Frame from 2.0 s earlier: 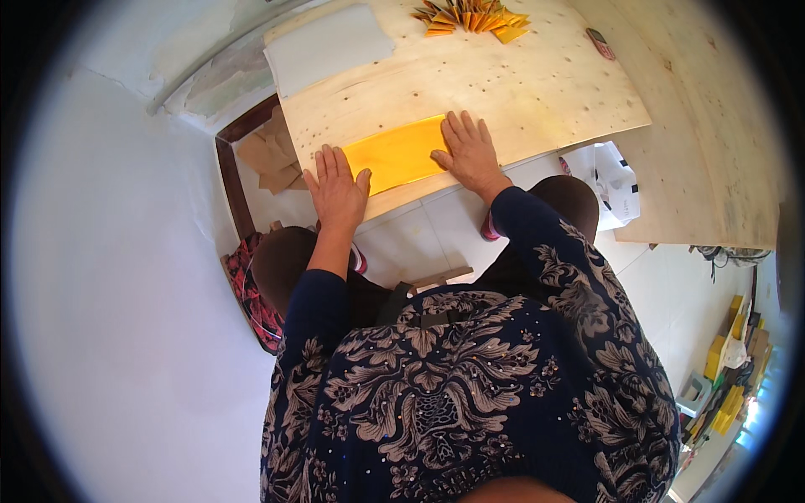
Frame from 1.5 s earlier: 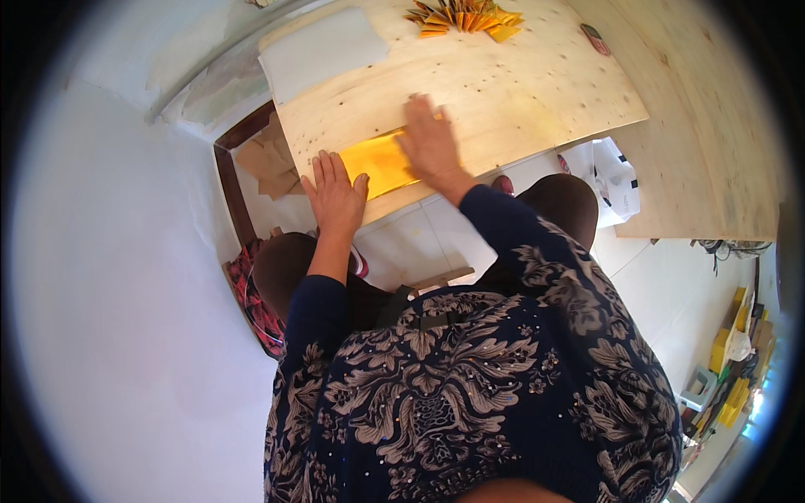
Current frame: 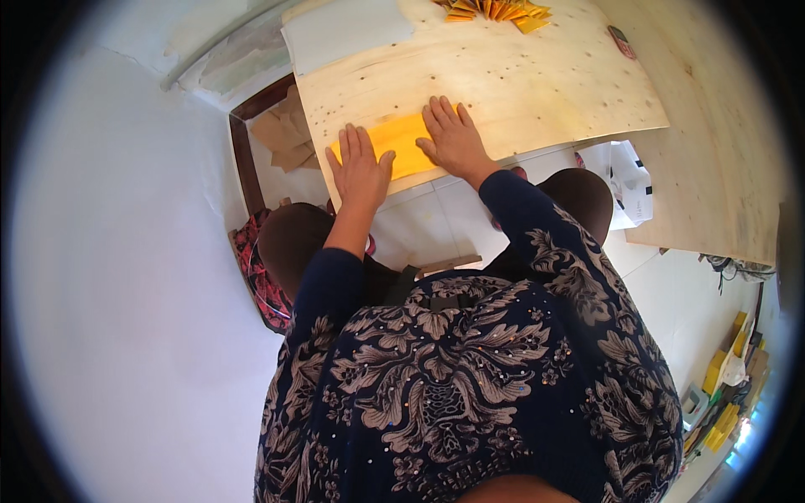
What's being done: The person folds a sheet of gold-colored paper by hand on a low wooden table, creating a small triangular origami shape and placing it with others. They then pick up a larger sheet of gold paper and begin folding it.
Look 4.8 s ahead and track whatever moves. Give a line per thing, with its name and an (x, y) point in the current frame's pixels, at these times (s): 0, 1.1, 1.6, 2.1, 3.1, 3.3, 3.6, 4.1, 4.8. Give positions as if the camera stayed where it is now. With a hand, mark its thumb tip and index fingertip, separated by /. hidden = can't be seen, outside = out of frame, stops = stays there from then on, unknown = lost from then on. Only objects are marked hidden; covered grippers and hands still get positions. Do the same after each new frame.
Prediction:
left hand: (390, 153)/(358, 128) (366, 159)/(331, 141) (385, 158)/(348, 135) (380, 158)/(346, 136) (374, 156)/(339, 137) (375, 157)/(339, 136) (431, 173)/(412, 132) (375, 202)/(363, 152) (369, 212)/(351, 161)
right hand: (420, 142)/(427, 109) (418, 149)/(423, 115) (420, 149)/(425, 116) (418, 154)/(422, 119) (411, 163)/(416, 129) (447, 160)/(451, 125) (446, 158)/(452, 125) (447, 159)/(452, 127) (448, 163)/(454, 158)

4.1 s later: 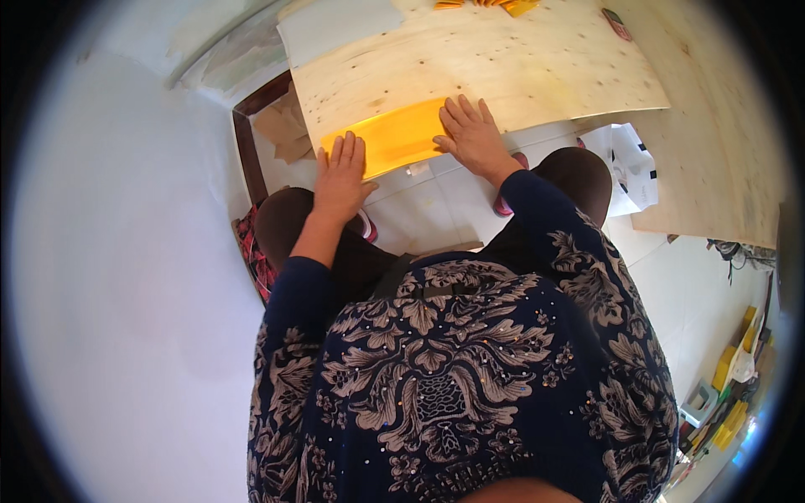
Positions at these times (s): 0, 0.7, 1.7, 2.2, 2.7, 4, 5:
gold paper sheet: (395, 140) (387, 145) (408, 179) (408, 165) (427, 146) (358, 75) (404, 130)
left hand: (371, 186)/(357, 138) (364, 196)/(346, 146) (409, 138)/(406, 131) (373, 121)/(370, 112) (423, 144)/(411, 133) (284, 124)/(283, 116) (400, 134)/(381, 106)
right hand: (440, 141)/(444, 110) (441, 144)/(448, 140) (481, 180)/(474, 158) (482, 160)/(483, 151) (452, 128)/(448, 108) (446, 71)/(442, 64) (436, 123)/(432, 114)

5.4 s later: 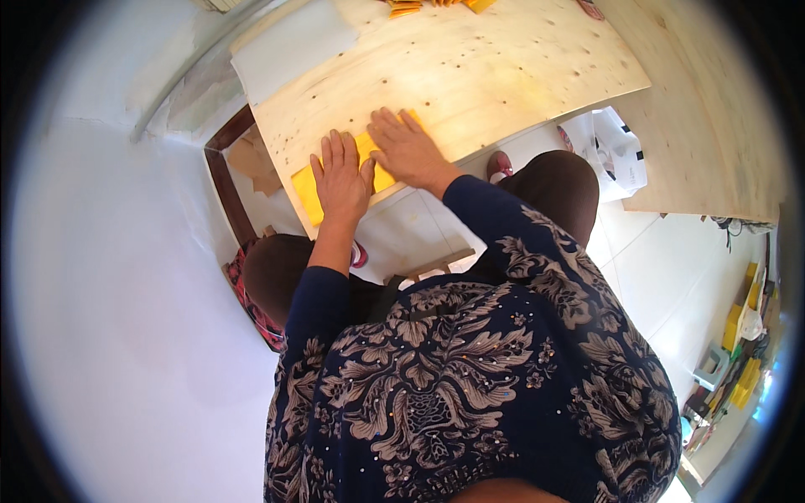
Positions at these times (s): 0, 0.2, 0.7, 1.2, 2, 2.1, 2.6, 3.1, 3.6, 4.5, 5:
gold paper sheet: (367, 158) (360, 166) (364, 160) (364, 166) (353, 168) (355, 170) (362, 172) (342, 175) (334, 175) (343, 176) (344, 175)
left hand: (369, 162)/(344, 136) (346, 176)/(310, 158) (367, 164)/(337, 138) (365, 173)/(329, 153) (408, 191)/(394, 152) (415, 189)/(410, 152) (416, 181)/(416, 168) (386, 181)/(383, 183) (383, 166)/(378, 169) (365, 159)/(363, 166) (362, 159)/(360, 167)
right hand: (374, 155)/(370, 127) (383, 155)/(380, 123) (383, 154)/(378, 123) (394, 156)/(381, 128) (416, 155)/(406, 133) (418, 151)/(409, 134) (427, 140)/(413, 135) (412, 174)/(403, 161) (398, 169)/(397, 160) (426, 173)/(406, 153) (423, 174)/(410, 151)

